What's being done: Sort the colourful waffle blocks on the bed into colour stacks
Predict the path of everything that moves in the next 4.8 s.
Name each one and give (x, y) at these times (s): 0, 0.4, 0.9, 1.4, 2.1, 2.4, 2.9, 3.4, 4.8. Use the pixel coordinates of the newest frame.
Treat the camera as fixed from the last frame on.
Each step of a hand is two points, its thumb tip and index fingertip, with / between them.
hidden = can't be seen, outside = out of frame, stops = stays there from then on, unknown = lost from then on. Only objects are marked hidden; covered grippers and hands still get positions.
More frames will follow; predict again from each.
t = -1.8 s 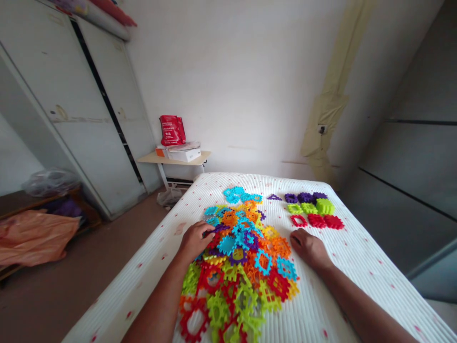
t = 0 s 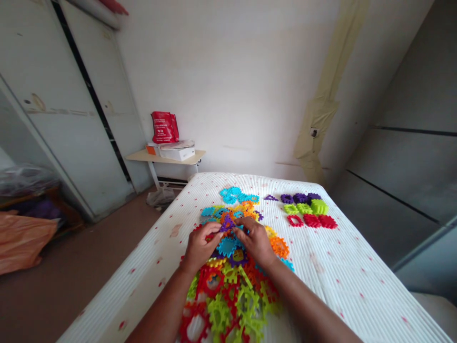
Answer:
purple triangular waffle block: (227, 224) (251, 210) (279, 227) (281, 226) (269, 195) (269, 197) (271, 196) (271, 196) hidden
purple triangular waffle block: (259, 216) (259, 216) (259, 216) (259, 216) (259, 216) (259, 216) (258, 215) (261, 216) (271, 196)
left hand: (220, 234)/(221, 229) (214, 229)/(215, 226) (205, 224)/(204, 222) (204, 224)/(202, 222) (198, 221)/(196, 220) (198, 222)/(196, 221) (200, 221)/(198, 221) (204, 224)/(203, 223) (215, 231)/(213, 224)
right hand: (235, 229)/(233, 225) (253, 214)/(250, 214) (288, 226)/(277, 218) (290, 230)/(283, 224) (271, 196)/(271, 194) (272, 198)/(271, 196) (261, 217)/(258, 211) (265, 217)/(264, 215) (226, 227)/(219, 226)

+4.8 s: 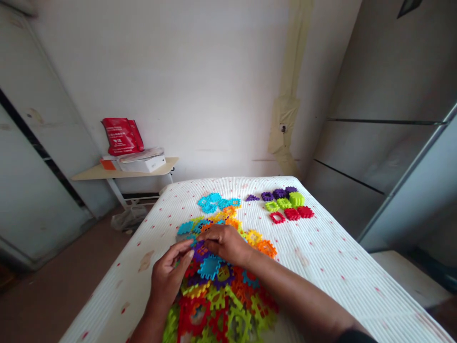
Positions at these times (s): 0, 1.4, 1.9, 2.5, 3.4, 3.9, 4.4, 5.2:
purple square lattice waffle block: (202, 251) (203, 229) (280, 186) (279, 191) stops
purple square frame waffle block: hidden hidden hidden hidden hidden (205, 219) (206, 220) (226, 221)
left hand: (192, 253)/(190, 244) (185, 250)/(188, 249) (179, 247)/(180, 248) (180, 248)/(180, 247) (182, 246)/(183, 248) (187, 246)/(189, 247) (188, 246)/(190, 248) (191, 250)/(193, 249)
right hand: (205, 246)/(196, 246) (206, 241)/(204, 221) (280, 190)/(283, 188) (279, 193)/(283, 190) (230, 204)/(225, 204) (209, 226)/(201, 221) (207, 228)/(203, 221) (230, 224)/(234, 218)

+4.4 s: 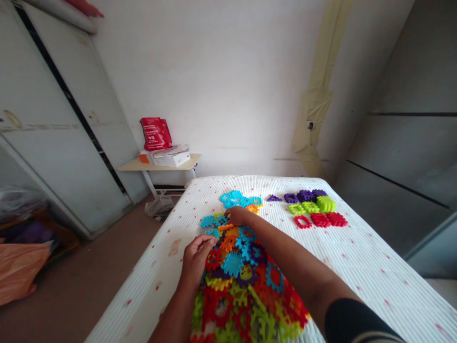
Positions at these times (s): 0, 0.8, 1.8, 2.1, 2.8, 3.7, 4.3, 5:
purple square frame waffle block: (228, 216) (250, 220) (230, 255) (231, 257) (230, 242) (228, 240) (286, 194) (289, 195)
left hand: (214, 240)/(214, 241) (216, 243)/(218, 243) (219, 247)/(221, 238) (222, 253)/(223, 244) (222, 249)/(219, 234) (218, 245)/(214, 246) (213, 241)/(210, 239) (212, 241)/(209, 240)
right hand: (228, 224)/(225, 217) (254, 223)/(258, 218) (238, 255)/(235, 254) (241, 252)/(233, 249) (239, 250)/(230, 237) (231, 254)/(233, 238) (284, 198)/(289, 196) (286, 200)/(293, 195)

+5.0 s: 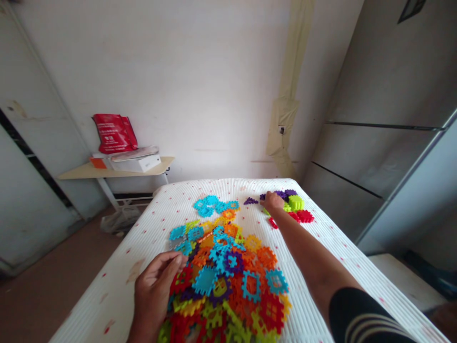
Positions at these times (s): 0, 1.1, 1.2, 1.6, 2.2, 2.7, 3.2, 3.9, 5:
purple square frame waffle block: hidden hidden hidden hidden hidden (195, 252) (195, 252) (195, 252) (208, 246)
left hand: (180, 258)/(178, 256) (188, 260)/(188, 259) (184, 259)/(186, 258) (185, 263)/(191, 257) (192, 267)/(201, 259) (196, 268)/(206, 265) (198, 258)/(207, 255) (194, 258)/(199, 246) (202, 253)/(212, 240)
right hand: (262, 202)/(268, 197) (232, 218)/(228, 215) (218, 235)/(213, 227) (221, 247)/(221, 242) (223, 243)/(222, 238) (233, 258)/(225, 245) (246, 255)/(243, 250) (258, 248)/(252, 242) (263, 244)/(256, 238)

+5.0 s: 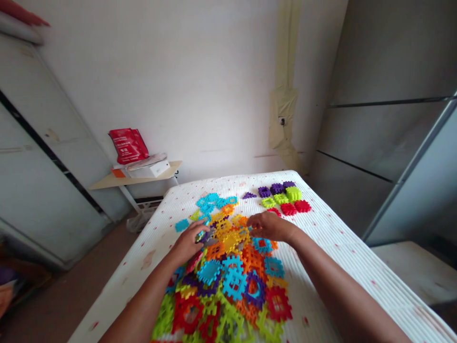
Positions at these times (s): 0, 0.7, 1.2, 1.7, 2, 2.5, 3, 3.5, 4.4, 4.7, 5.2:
purple square frame waffle block: (204, 237) (211, 226) (226, 226) (234, 230) (258, 189) (263, 189) stops
yellow square waffle block: hidden hidden hidden hidden hidden hidden hidden (222, 226) (228, 224) (230, 224) (231, 222)
left hand: (200, 244)/(210, 232) (208, 230)/(211, 218) (224, 235)/(223, 211) (230, 238)/(231, 209) (192, 230)/(187, 216) (168, 242)/(166, 238) (171, 243)/(169, 238) (202, 231)/(206, 231) (218, 228)/(222, 219) (223, 226)/(225, 218) (226, 228)/(228, 218)
right hand: (252, 234)/(247, 228) (253, 233)/(249, 229) (246, 230)/(241, 220) (241, 238)/(231, 222) (265, 194)/(258, 184) (269, 191)/(262, 184) (268, 192)/(262, 188) (254, 213)/(246, 209) (260, 230)/(257, 234) stops

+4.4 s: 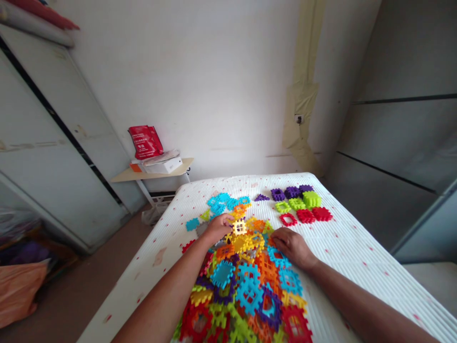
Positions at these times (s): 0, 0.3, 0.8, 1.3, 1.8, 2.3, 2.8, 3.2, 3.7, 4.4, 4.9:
yellow square waffle block: (239, 227) (242, 227) (243, 225) (249, 232) hidden hidden hidden hidden hidden hidden hidden
purple triangular waffle block: hidden hidden hidden hidden (233, 217) (233, 240) (229, 240) (230, 246) (231, 233) (258, 195) (260, 197)
purple triangular waffle block: hidden hidden hidden hidden (226, 229) (227, 243) (222, 241) (221, 250) (220, 250) (165, 261) (168, 261)
right hand: (274, 238)/(271, 241) (275, 238)/(271, 241) (275, 238)/(271, 242) (275, 238)/(271, 241) (275, 238)/(271, 241) (276, 238)/(271, 241) (273, 232)/(269, 231) (244, 249)/(242, 243) (243, 240)/(245, 238) (266, 195)/(265, 194) (266, 196)/(265, 196)

